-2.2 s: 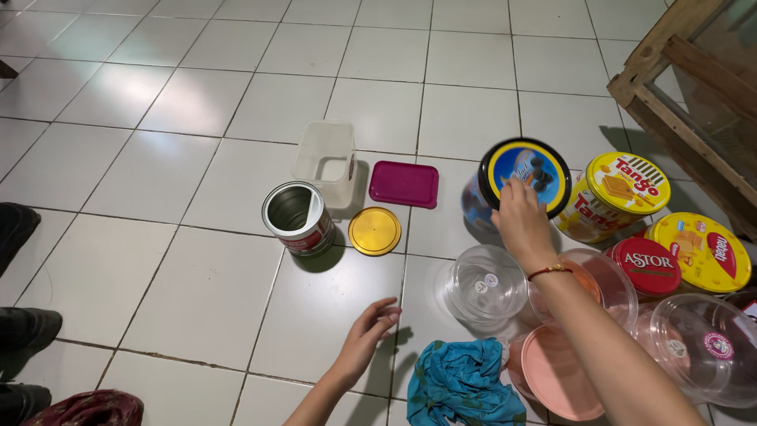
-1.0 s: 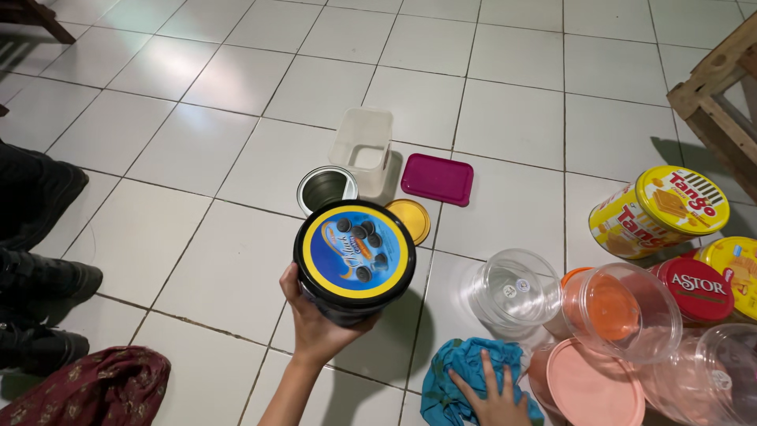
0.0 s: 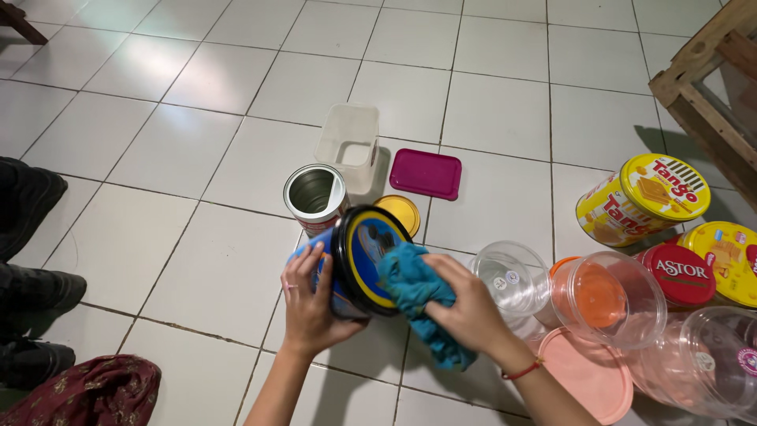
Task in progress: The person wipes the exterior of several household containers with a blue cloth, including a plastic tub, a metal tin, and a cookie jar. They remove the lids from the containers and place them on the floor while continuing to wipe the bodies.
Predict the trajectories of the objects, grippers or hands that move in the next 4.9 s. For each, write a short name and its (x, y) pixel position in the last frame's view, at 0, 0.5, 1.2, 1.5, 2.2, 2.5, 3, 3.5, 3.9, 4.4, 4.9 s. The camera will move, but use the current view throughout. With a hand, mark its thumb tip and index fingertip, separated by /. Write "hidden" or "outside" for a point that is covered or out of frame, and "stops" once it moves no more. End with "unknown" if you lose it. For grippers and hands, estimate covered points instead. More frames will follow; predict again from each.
blue cookie tub: (336, 270) (340, 277) (360, 291) (365, 296) (361, 274) (376, 287) (352, 262) (394, 258) (367, 246) (401, 255) (356, 253)
round black lid with blue and yellow label: (376, 259) (381, 265) (358, 231) (346, 238) (346, 210) (367, 197) (353, 195) (396, 170) (368, 177) (401, 163) (362, 193)
blue cloth: (423, 298) (412, 298) (409, 284) (408, 279) (436, 270) (473, 271) (411, 277) (492, 257) (428, 260) (504, 252) (413, 271)
left hand: (370, 316)/(332, 253) (375, 322)/(333, 254) (375, 291)/(331, 238) (365, 296)/(347, 253) (338, 301)/(321, 241) (304, 283)/(338, 243) (340, 297)/(319, 223) (315, 257)/(328, 227) (363, 285)/(326, 210) (319, 263)/(345, 231) (353, 285)/(337, 227)
right hand: (428, 300)/(418, 256) (425, 316)/(409, 272) (424, 315)/(437, 248) (427, 289)/(439, 229) (454, 263)/(458, 225) (486, 266)/(485, 235) (428, 300)/(453, 243) (496, 246)/(480, 227) (443, 277)/(470, 219) (508, 250)/(496, 224) (432, 298)/(446, 236)

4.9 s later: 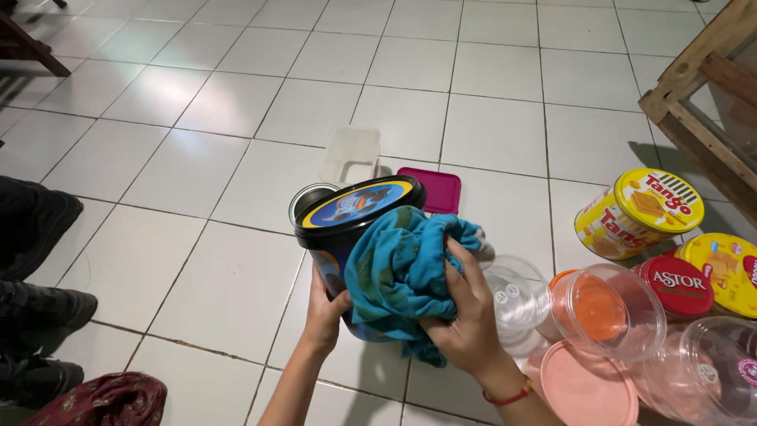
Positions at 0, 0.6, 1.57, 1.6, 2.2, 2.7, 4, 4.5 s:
blue cookie tub: (355, 263) (382, 262) (373, 286) (376, 283) (357, 265) (314, 223) (358, 269) (403, 311)
round black lid with blue and yellow label: (360, 206) (377, 183) (360, 199) (364, 197) (355, 197) (241, 167) (342, 212) (389, 235)
blue cloth: (408, 278) (477, 253) (466, 261) (470, 261) (400, 284) (440, 279) (421, 299) (489, 274)
left hand: (351, 294)/(337, 238) (310, 264)/(321, 233) (303, 281)/(353, 271) (306, 278)/(354, 273) (314, 279)/(356, 261) (275, 278)/(312, 239) (366, 305)/(334, 255) (352, 339)/(357, 263)
right hand: (428, 305)/(439, 244) (480, 250)/(477, 222) (480, 253)/(480, 223) (482, 252)/(480, 225) (426, 312)/(437, 253) (467, 261)/(469, 234) (445, 329)/(454, 288) (503, 269)/(491, 244)

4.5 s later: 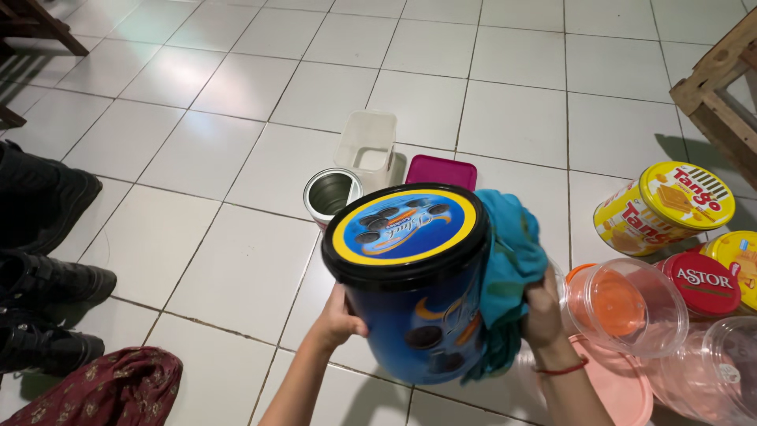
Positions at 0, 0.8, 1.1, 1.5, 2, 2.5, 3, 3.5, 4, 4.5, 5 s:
blue cookie tub: (416, 305) (393, 314) (381, 291) (361, 273) (376, 271) (368, 259) (369, 259) (295, 281) (300, 270) (304, 260) (310, 256)
round black lid with blue and yellow label: (406, 228) (381, 256) (393, 259) (393, 251) (414, 253) (427, 252) (463, 236) (408, 276) (392, 279) (387, 273) (391, 271)
blue cloth: (509, 272) (477, 290) (454, 376) (479, 391) stops
left hand: (366, 330)/(371, 255) (356, 330)/(360, 284) (386, 346)/(341, 247) (398, 315)/(322, 233) (411, 315)/(352, 234) (407, 304)/(377, 246) (388, 306)/(324, 246) (325, 305)/(257, 295) (335, 292)/(265, 286) (340, 283)/(273, 279) (346, 288)/(282, 277)
right hand: (520, 268)/(508, 243) (473, 275)/(473, 248) (448, 356)/(442, 335) (462, 300)/(465, 293) (420, 325)/(433, 302) (420, 306)/(434, 298) (488, 256)/(484, 258) (445, 287)/(435, 291) (422, 301)/(423, 296) (419, 299)/(425, 285) (402, 316)/(415, 287)

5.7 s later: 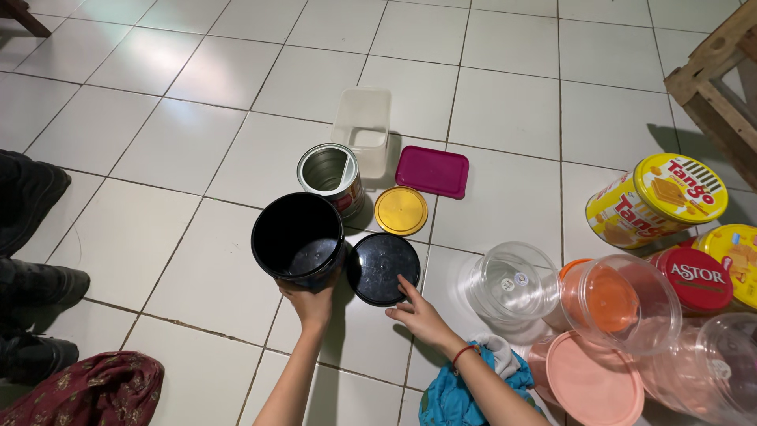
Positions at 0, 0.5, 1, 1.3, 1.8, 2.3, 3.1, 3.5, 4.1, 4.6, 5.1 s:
blue cookie tub: (300, 243) (306, 223) (318, 207) (326, 193) (337, 159) (337, 171) stops
round black lid with blue and yellow label: (383, 269) (387, 245) (394, 227) (400, 213) (407, 198) (407, 198) (407, 198) (407, 198) (407, 190) (403, 184) (403, 184)
magenta rectangular lid: (432, 172) (435, 157) (444, 146) (451, 134) (453, 122) (446, 111) (426, 79) (445, 108) stops
round gold lid: (401, 211) (403, 189) (408, 175) (414, 163) (414, 155) (414, 155) (414, 155) (413, 144) (416, 150) stops
open metal can with red label: (331, 179) (334, 163) (342, 148) (347, 137) (349, 100) stops
translucent rectangular plastic container: (363, 130) (367, 118) (375, 107) (382, 95) (402, 78) stops
left hand: (339, 271)/(275, 268) (342, 259)/(282, 252) (347, 245)/(294, 235) (352, 232)/(301, 221) (359, 224)/(313, 205) (366, 207)/(322, 191) (375, 206)/(329, 189) (376, 203)/(331, 186) (376, 212)/(332, 192) (372, 217)/(326, 196) (351, 249)/(312, 227)
right hand: (388, 312)/(401, 276) (391, 291)/(401, 258) (396, 270)/(404, 242) (396, 258)/(403, 234) (419, 182)/(431, 181) (463, 129)/(468, 133) (451, 122)/(466, 104) (434, 136)/(449, 135) (442, 182)/(445, 183) (475, 168)/(474, 157) (628, 152)/(651, 127)

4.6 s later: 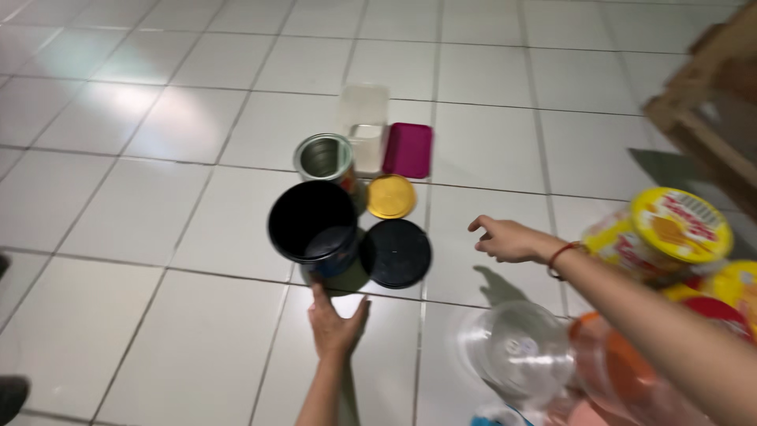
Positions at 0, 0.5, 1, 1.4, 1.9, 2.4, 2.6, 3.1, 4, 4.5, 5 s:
blue cloth: (497, 419) (497, 419) (497, 419) (497, 419) (497, 419) (497, 419) (497, 419) outside outside outside outside
yellow Tango wafer tin: (656, 237) (656, 237) (680, 243) (693, 277) (688, 241) (478, 421) (373, 388) (409, 332) outside outside outside
left hand: (364, 302)/(311, 279) (341, 346)/(294, 320) outside outside/(653, 411) outside/(497, 388) outside/(382, 381) outside/(271, 425) (431, 394)/(323, 317) outside outside outside/(232, 414)
right hand: (479, 244)/(476, 229) (652, 232)/(673, 202) (671, 222)/(743, 204) (669, 264)/(755, 241) (672, 263)/(746, 202) outside/(529, 306) (527, 349)/(503, 296) outside outside/(343, 423) outside outside

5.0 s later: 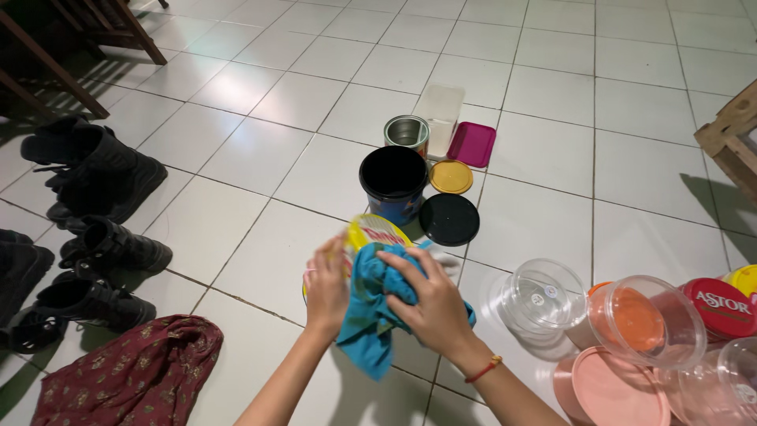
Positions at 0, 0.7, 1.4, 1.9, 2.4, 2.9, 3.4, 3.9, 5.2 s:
blue cloth: (384, 302) (444, 294) (417, 293) (456, 291) (420, 286) (454, 276) (399, 285) (392, 304) (439, 282)
yellow Tango wafer tin: (357, 260) (387, 291) (379, 280) (386, 287) (380, 250) (372, 256) (358, 232) (361, 236) (385, 237)
left hand: (367, 283)/(341, 235) (364, 290)/(364, 257) (375, 285)/(356, 249) (328, 265)/(355, 253) (377, 278)/(345, 238) (328, 264)/(366, 246) (310, 249)/(358, 232) (330, 257)/(362, 246) (379, 287)/(353, 223)
right hand: (395, 292)/(394, 251) (451, 243)/(446, 225) (416, 270)/(429, 235) (458, 257)/(455, 230) (395, 305)/(404, 257) (479, 234)/(470, 223) (396, 307)/(397, 265) (404, 287)/(416, 259) (446, 278)/(467, 231)

